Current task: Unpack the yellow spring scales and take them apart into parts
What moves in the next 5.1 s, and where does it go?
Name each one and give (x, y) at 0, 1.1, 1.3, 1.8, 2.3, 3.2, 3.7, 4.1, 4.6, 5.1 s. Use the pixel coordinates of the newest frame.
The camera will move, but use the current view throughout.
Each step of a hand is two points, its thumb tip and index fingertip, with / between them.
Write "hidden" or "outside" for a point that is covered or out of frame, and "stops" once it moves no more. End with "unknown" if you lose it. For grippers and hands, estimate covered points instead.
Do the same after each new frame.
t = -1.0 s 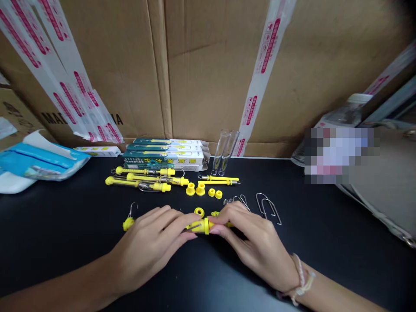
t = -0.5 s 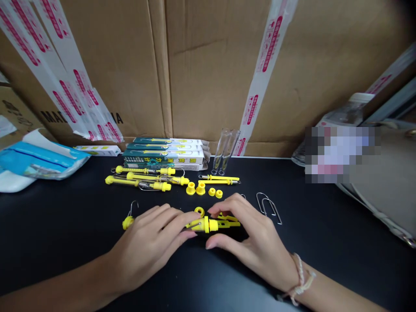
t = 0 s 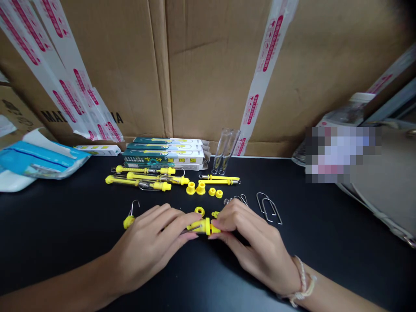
yellow spring scale with clear tube: (191, 227) (192, 226) (192, 223) (192, 224) (192, 224) (191, 224) (191, 224) (183, 212) (185, 219) (184, 218)
small yellow adjusting nut: (215, 227) (214, 224) (215, 222) (215, 222) (216, 224) (215, 224) (215, 224) (224, 206) (216, 204) (217, 205)
U-shaped wire handle: (195, 227) (194, 227) (193, 223) (193, 224) (193, 225) (193, 223) (193, 224) (184, 212) (188, 218) (187, 217)
yellow flanged end cap: (206, 226) (205, 225) (203, 222) (204, 222) (204, 223) (203, 223) (203, 223) (195, 210) (197, 216) (197, 216)
left hand: (194, 233)/(199, 222) (193, 229)/(199, 219) (192, 228)/(199, 217) (192, 227)/(199, 216) (191, 229)/(198, 220) (192, 227)/(197, 219) (191, 227)/(198, 220) (185, 216)/(191, 207) (186, 222)/(193, 214) (185, 221)/(193, 214)
right hand: (217, 231)/(216, 238) (212, 229)/(217, 231) (212, 228)/(212, 218) (215, 225)/(215, 227) (213, 229)/(211, 214) (213, 228)/(209, 221) (210, 232)/(216, 229) (223, 209)/(224, 207) (219, 204)/(211, 202) (217, 218)/(218, 209)

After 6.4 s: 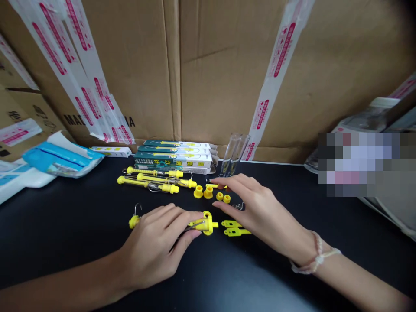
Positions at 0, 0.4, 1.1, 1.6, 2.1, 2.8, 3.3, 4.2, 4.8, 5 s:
yellow spring scale with clear tube: (195, 225) (198, 229) (196, 224) (205, 227) (186, 236) (201, 255) (206, 248) (199, 232) (200, 239) (199, 238)
U-shaped wire handle: (197, 224) (200, 228) (199, 226) (205, 234) (208, 224) (215, 246) (222, 250) (213, 234) (215, 243) (214, 242)
yellow flanged end cap: (207, 224) (210, 229) (208, 223) (216, 227) (217, 237) (215, 261) (215, 251) (208, 232) (209, 239) (208, 238)
left hand: (195, 228)/(204, 220) (197, 234)/(205, 225) (196, 228)/(201, 220) (191, 230)/(206, 215) (183, 243)/(202, 231) (209, 265)/(200, 247) (206, 254)/(198, 237) (202, 238)/(201, 219) (202, 246)/(200, 229) (202, 246)/(199, 229)
right hand: (218, 203)/(212, 183) (205, 193)/(197, 183) (204, 235)/(204, 221) (212, 242)/(214, 226) (211, 247)/(216, 234) (219, 244)/(206, 239) (224, 238)/(219, 240) (218, 239)/(217, 243) (216, 261)/(213, 264) (225, 255)/(213, 262)

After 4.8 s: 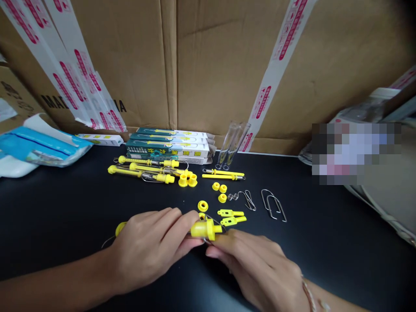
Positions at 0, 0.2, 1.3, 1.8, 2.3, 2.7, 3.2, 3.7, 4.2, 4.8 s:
yellow spring scale with clear tube: (197, 229) (196, 228) (197, 223) (199, 225) (200, 227) (200, 228) (200, 230) (198, 225) (132, 218) (124, 228)
U-shaped wire handle: (213, 232) (212, 232) (216, 218) (216, 221) (219, 224) (218, 225) (219, 226) (218, 220) (218, 209) (212, 220)
left hand: (199, 236)/(196, 219) (199, 236)/(196, 219) (199, 229)/(194, 217) (201, 235)/(192, 226) (203, 237)/(189, 236) (203, 238)/(189, 235) (203, 239)/(190, 235) (202, 233)/(192, 219) (183, 218)/(191, 212) (187, 226)/(195, 208)
right hand: (214, 250)/(210, 253) (223, 245)/(210, 251) (209, 239)/(216, 249) (212, 230)/(223, 255) (220, 232)/(226, 260) (219, 234)/(225, 258) (222, 230)/(231, 264) (216, 235)/(219, 250) (233, 242)/(210, 223) (212, 243)/(203, 250)

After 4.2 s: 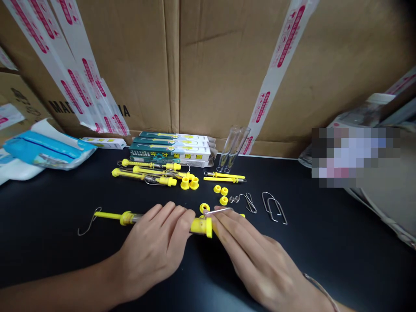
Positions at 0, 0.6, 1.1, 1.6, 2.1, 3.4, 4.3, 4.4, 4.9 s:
yellow spring scale with clear tube: (138, 219) (130, 229) (133, 243) (132, 246) (129, 241) (139, 223) stops
U-shaped wire handle: (220, 211) (215, 222) (221, 234) (223, 236) (233, 210) (277, 245) (285, 220) stops
yellow flanged end cap: (204, 227) (203, 225) (209, 236) (210, 239) (201, 226) stops
left hand: (186, 220)/(193, 214) (190, 227)/(198, 210) (184, 244)/(212, 232) (181, 242)/(197, 253) (184, 230)/(193, 240) (188, 228)/(196, 220) (188, 228)/(198, 219) stops
right hand: (235, 244)/(212, 225) (214, 245)/(205, 251) (215, 250)/(222, 270) (217, 251)/(226, 278) (216, 254)/(233, 243) (326, 204)/(292, 249) (268, 206)/(274, 218) (268, 211)/(272, 219) (277, 213)/(274, 208)

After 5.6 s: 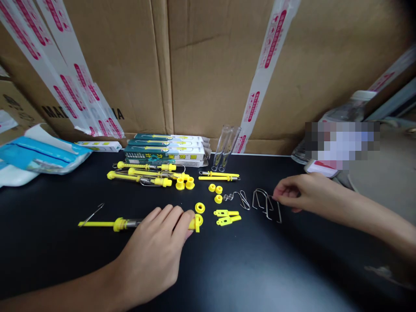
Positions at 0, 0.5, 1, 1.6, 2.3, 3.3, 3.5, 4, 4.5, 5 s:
yellow spring scale with clear tube: (133, 224) (133, 224) (133, 224) (134, 224) (134, 223) (141, 223) (143, 225) (173, 216) (180, 198) (187, 209)
U-shaped wire handle: (274, 208) (259, 199) (262, 201) stops
yellow flanged end cap: (196, 223) (196, 223) (195, 223) (196, 223) (197, 223) (201, 231) (203, 232) (220, 213) (234, 198) (231, 201)
left hand: (183, 227)/(194, 220) (183, 228)/(193, 222) (183, 227)/(193, 222) (183, 228)/(195, 216) (185, 229)/(195, 217) (187, 228)/(201, 209) (191, 232)/(201, 208) (186, 225)/(173, 186) (167, 202)/(164, 182) (176, 219)/(185, 205)
right hand: (278, 198)/(278, 204) (259, 190)/(261, 188) (269, 193)/(258, 193) (242, 199)/(270, 217) (220, 264)/(248, 265) (218, 227)/(213, 221) (198, 250)/(199, 219) (217, 217)/(214, 210) (230, 199)/(228, 194) (225, 204)/(224, 195)

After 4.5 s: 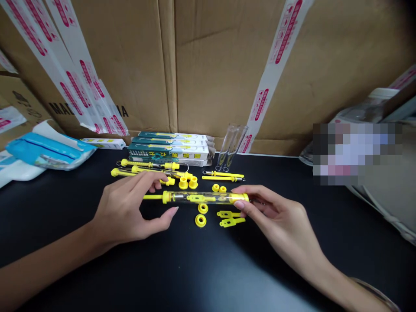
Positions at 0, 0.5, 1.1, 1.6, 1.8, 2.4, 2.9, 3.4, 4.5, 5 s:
yellow spring scale with clear tube: (183, 198) (190, 209) (193, 208) (186, 195) (182, 184) (176, 176) (174, 173) (186, 209) (186, 216) (184, 209)
yellow flanged end cap: (240, 199) (236, 202) (240, 197) (245, 190) (242, 193) (188, 209) (174, 192) stops
small metal spring: hidden hidden hidden hidden hidden hidden hidden (224, 200) (223, 210) (238, 184)
left hand: (170, 201)/(167, 181) (179, 219)/(188, 205) (177, 216)/(179, 209) (165, 201)/(173, 201) (162, 193)/(166, 197) (158, 185)/(164, 192) (158, 183)/(162, 193) (170, 214)/(173, 208) (176, 221)/(179, 211) (177, 213)/(176, 204)
right hand: (235, 201)/(233, 195) (230, 206)/(229, 196) (238, 200)/(233, 188) (247, 193)/(238, 183) (243, 196)/(238, 189) (191, 214)/(186, 206) (178, 194)/(175, 187) (214, 208)/(210, 196) (218, 210)/(210, 203) (238, 185)/(238, 181)

